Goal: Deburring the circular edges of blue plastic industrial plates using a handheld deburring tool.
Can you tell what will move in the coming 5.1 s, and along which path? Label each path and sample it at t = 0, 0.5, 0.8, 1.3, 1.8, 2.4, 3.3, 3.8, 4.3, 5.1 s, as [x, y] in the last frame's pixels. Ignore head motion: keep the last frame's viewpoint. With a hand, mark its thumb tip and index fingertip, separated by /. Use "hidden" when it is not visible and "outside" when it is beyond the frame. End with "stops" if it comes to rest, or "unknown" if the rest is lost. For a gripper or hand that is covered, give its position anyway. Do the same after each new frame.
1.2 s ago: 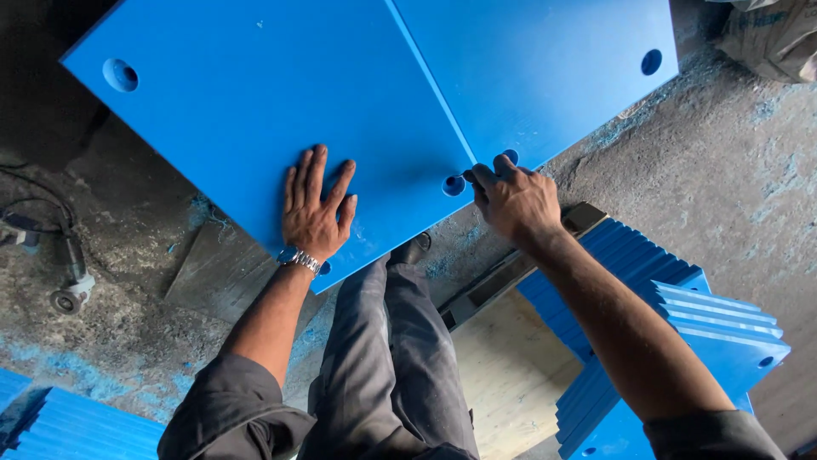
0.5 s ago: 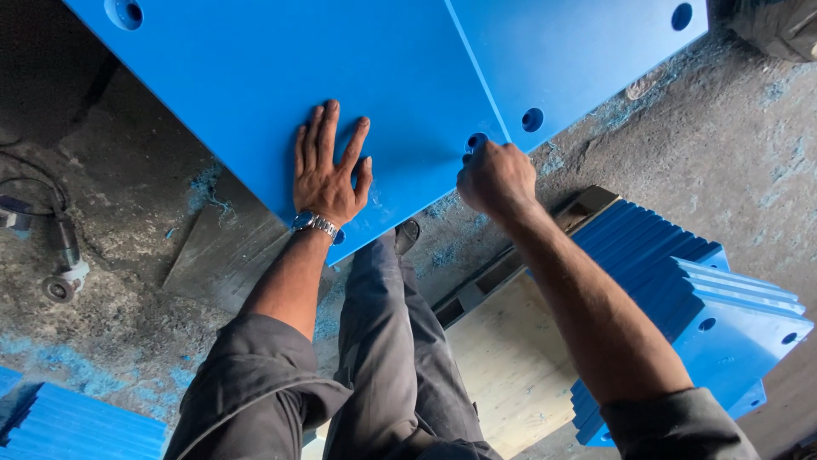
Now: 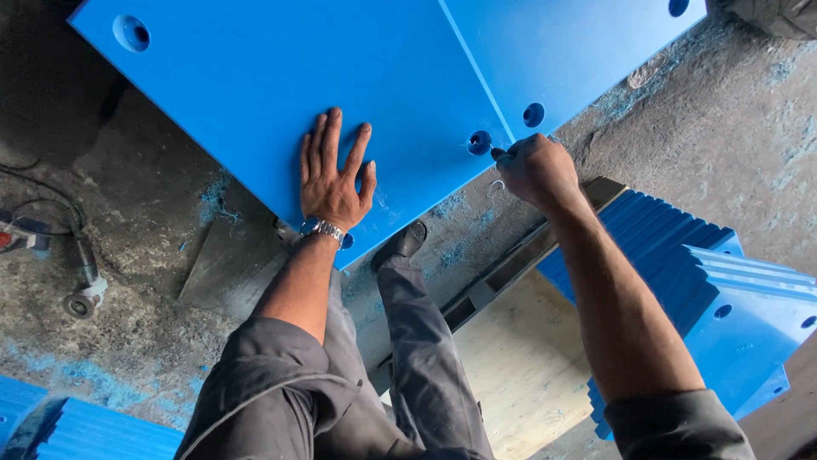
black-handled deburring tool: [500, 156] [402, 55] outside outside outside [224, 44] [195, 44] [175, 78] [235, 98] [376, 194]
left hand: [370, 161]/[367, 121] [369, 172]/[366, 134] [248, 50]/outside [248, 39]/outside [247, 35]/outside [215, 64]/[144, 3] [224, 102]/[123, 59] [232, 112]/[131, 54] [236, 108]/[133, 56] [346, 219]/[355, 124]
right hand: [500, 159]/[509, 169] [395, 61]/[407, 56] outside outside outside [223, 47]/[241, 41] [197, 54]/[210, 39] [184, 89]/[199, 90] [236, 105]/[261, 113] [376, 197]/[385, 185]

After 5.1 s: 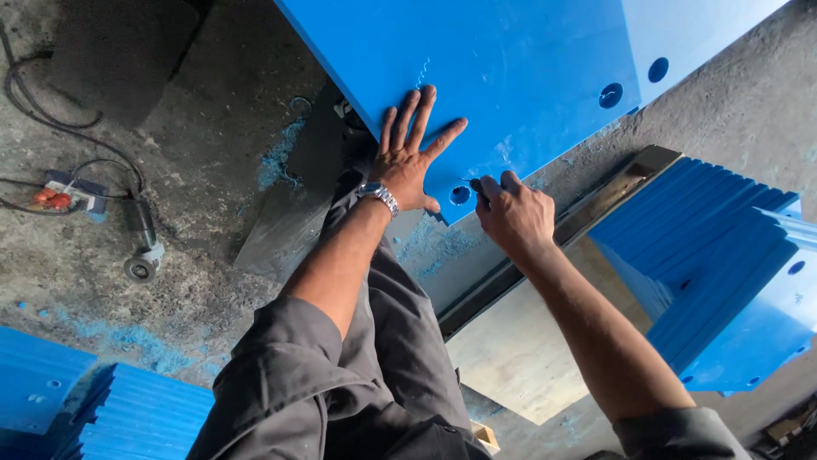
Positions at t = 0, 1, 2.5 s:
blue plastic plate with corner holes: [475, 61] [475, 61] [434, 48]
black-handled deburring tool: [479, 188] [475, 216] [450, 241]
left hand: [435, 211]/[464, 115] [437, 209]/[467, 118] outside
right hand: [480, 191]/[487, 179] [474, 217]/[483, 232] [430, 231]/[438, 241]

